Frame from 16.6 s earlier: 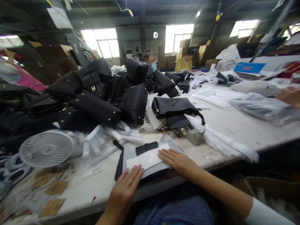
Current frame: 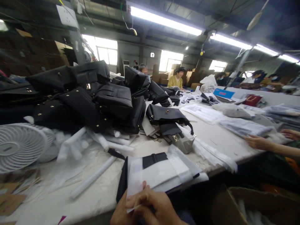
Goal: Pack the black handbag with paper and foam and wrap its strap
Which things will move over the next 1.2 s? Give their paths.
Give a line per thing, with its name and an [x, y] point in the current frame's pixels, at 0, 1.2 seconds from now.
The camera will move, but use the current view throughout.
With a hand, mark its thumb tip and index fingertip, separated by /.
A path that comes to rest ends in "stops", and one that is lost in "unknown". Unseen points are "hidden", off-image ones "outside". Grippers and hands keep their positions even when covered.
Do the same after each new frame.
translucent white paper strip: [135, 181] [150, 191]
right hand: [136, 208]/[131, 209] outside

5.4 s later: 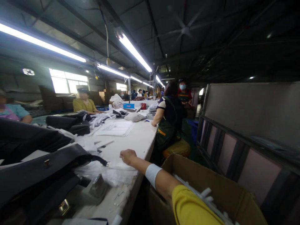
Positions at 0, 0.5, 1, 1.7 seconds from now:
translucent white paper strip: [120, 166] [136, 178] outside hidden
right hand: [119, 158]/[120, 155] [127, 165]/[124, 158] outside unknown

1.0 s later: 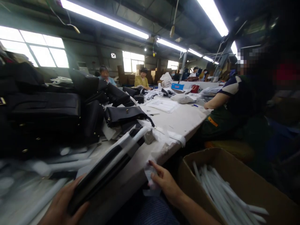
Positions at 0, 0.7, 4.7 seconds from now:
translucent white paper strip: [152, 176] hidden [79, 157]
right hand: [150, 173]/[148, 160] outside/[75, 213] [74, 141]/[75, 142]

